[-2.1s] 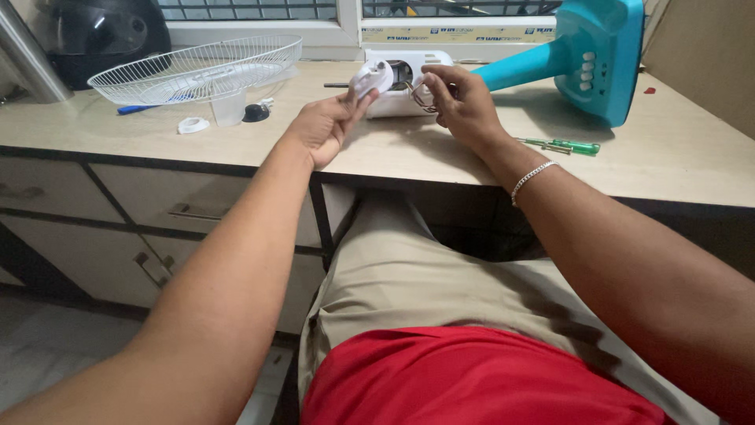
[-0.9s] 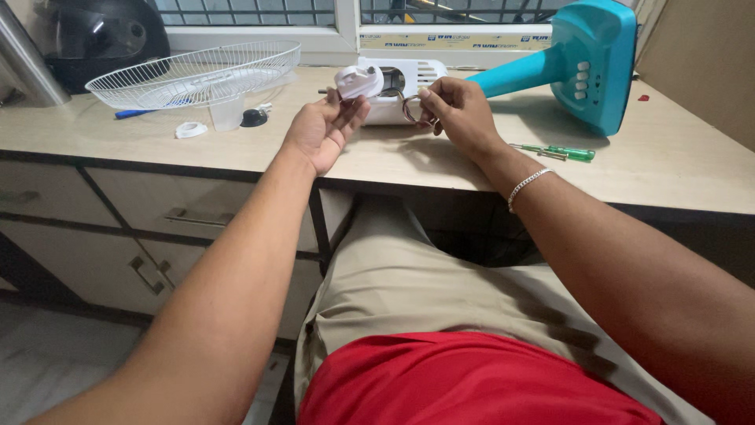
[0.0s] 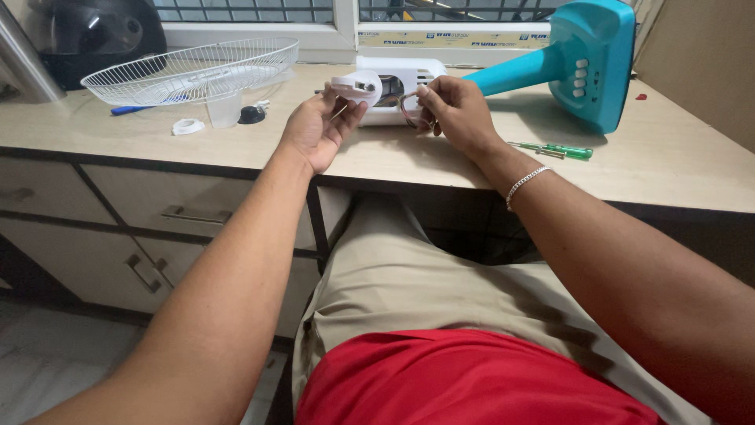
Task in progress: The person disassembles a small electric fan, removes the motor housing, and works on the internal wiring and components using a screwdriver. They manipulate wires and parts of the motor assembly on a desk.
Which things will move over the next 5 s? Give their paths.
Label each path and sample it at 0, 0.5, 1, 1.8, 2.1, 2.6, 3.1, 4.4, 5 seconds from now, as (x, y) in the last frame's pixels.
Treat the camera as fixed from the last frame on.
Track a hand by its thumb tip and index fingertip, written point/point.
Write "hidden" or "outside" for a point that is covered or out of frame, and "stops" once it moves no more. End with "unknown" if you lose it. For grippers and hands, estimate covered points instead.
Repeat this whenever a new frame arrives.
white fan motor assembly with neck bracket and wires: (394, 92) (395, 93) (398, 95) (403, 99) (414, 95) stops
left hand: (332, 85)/(346, 90) (338, 75)/(355, 88) (361, 95)/(361, 84) (382, 146)/(366, 114) (380, 128)/(369, 95) (405, 138)/(392, 113) (399, 139)/(393, 114) (402, 137)/(392, 123) (371, 126)/(361, 114)
right hand: (421, 89)/(421, 104) (425, 85)/(426, 97) (428, 86)/(431, 87) (436, 80)/(430, 77) (436, 81)/(429, 78) (434, 87)/(425, 84) (428, 117)/(407, 106) (424, 117)/(411, 108) (427, 85)/(425, 83)

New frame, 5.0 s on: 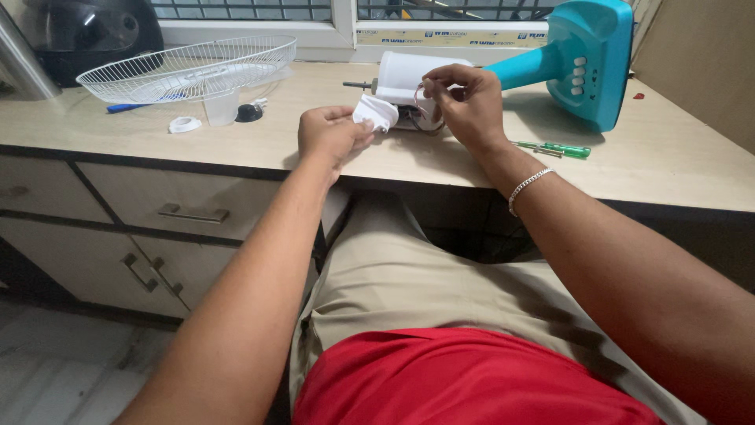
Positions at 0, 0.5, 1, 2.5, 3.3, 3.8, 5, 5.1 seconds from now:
white fan motor assembly with neck bracket and wires: (416, 91) (415, 91) (415, 92) (411, 106) stops
left hand: (370, 125)/(360, 113) (362, 123)/(357, 104) (376, 131)/(374, 102) (359, 130)/(360, 106) (363, 127)/(359, 103) (360, 122)/(359, 105) (353, 109)/(364, 106) (352, 112)/(365, 103)
right hand: (426, 84)/(424, 82) (425, 87)/(426, 77) (422, 77)/(426, 71) (383, 98)/(367, 62) (394, 90)/(367, 64) (382, 90)/(372, 50) (384, 109)/(358, 73) (391, 121)/(355, 73)

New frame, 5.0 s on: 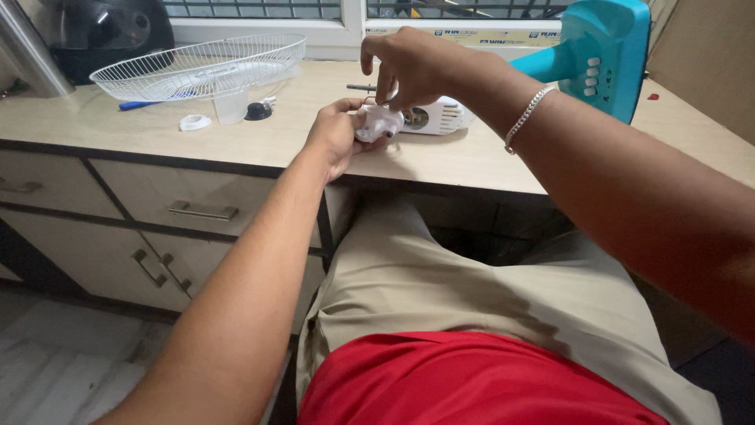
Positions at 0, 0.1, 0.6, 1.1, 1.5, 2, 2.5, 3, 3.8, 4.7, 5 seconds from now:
right hand: (395, 107)/(370, 70) (402, 119)/(367, 70) (390, 77)/(372, 70) (394, 82)/(375, 84) (376, 94)/(366, 77) (392, 77)/(393, 58) (399, 67)/(395, 55) stops

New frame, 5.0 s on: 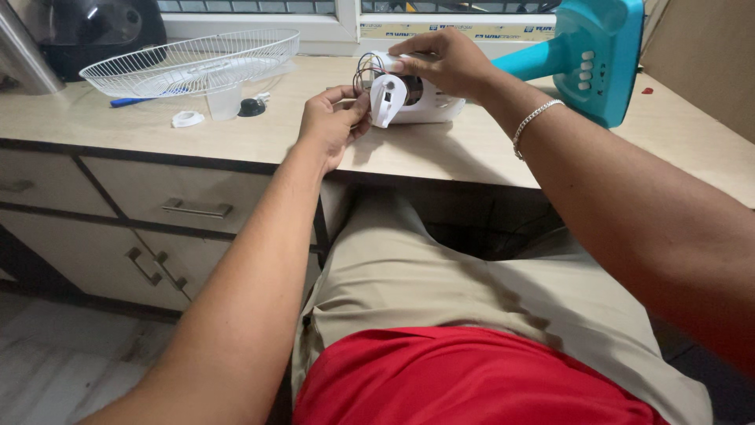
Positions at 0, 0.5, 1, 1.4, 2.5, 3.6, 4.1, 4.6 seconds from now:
left hand: (368, 97)/(367, 97) (364, 98)/(360, 89) (364, 91)/(358, 94) (368, 96)/(359, 96) (345, 71)/(349, 90) (410, 105)/(409, 128) (428, 115)/(380, 94) (393, 141)/(371, 119)
right hand: (397, 68)/(393, 53) (395, 66)/(391, 53) (395, 65)/(391, 51) (395, 64)/(391, 52) (392, 79)/(396, 56) (457, 69)/(444, 93) (466, 111)/(454, 121) (499, 113)/(491, 107)

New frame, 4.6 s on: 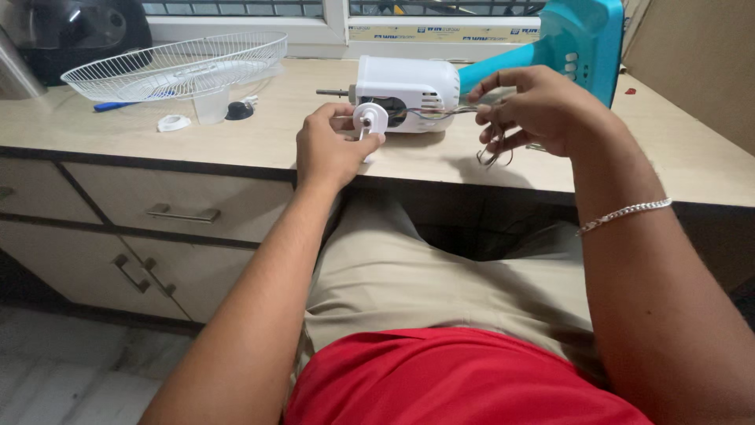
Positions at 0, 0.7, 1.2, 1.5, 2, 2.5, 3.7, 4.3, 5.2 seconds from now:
white fan motor assembly with neck bracket and wires: (403, 96) (406, 100) (404, 103) (403, 105) (404, 127) (397, 133) (419, 128) (427, 128) (435, 114)
left hand: (378, 141)/(356, 119) (377, 153)/(355, 115) (378, 146)/(346, 115) (372, 144)/(352, 110) (351, 138)/(348, 112) (318, 156)/(324, 133) (348, 107)/(350, 108) (351, 108)/(352, 104) (354, 54)/(371, 79)
right hand: (482, 111)/(474, 106) (473, 76)/(458, 43) (448, 51)/(441, 64) (448, 71)/(423, 63) (380, 62)/(388, 53) (373, 84)/(380, 74) (377, 75)/(377, 61) (380, 99)/(377, 86) (389, 65)/(385, 56)

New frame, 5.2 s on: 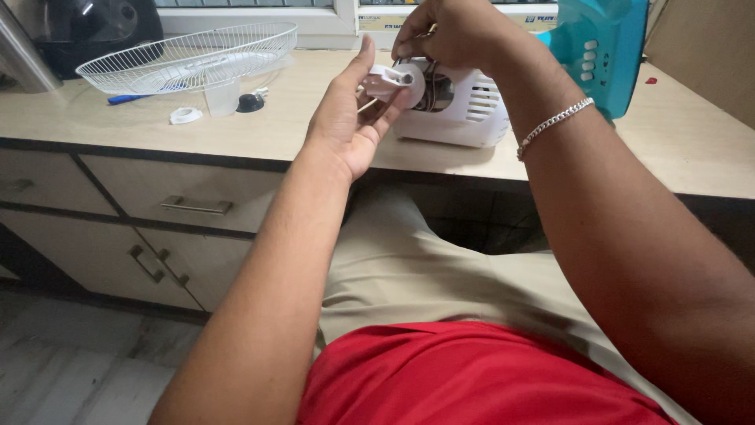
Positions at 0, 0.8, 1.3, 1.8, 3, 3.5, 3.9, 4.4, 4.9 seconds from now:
left hand: (367, 39)/(383, 66) (393, 30)/(401, 61) (411, 43)/(417, 73) (420, 50)/(421, 77) (425, 82)/(426, 101) (423, 83)/(422, 90) (436, 72)/(427, 94) (428, 70)/(430, 89) (418, 76)/(421, 92)
right hand: (401, 51)/(398, 42) (429, 56)/(423, 38) (438, 53)/(430, 39) (440, 52)/(433, 40) (441, 64)/(409, 57) (441, 61)/(408, 57) (437, 73)/(407, 59) (440, 66)/(414, 51) (433, 69)/(413, 57)

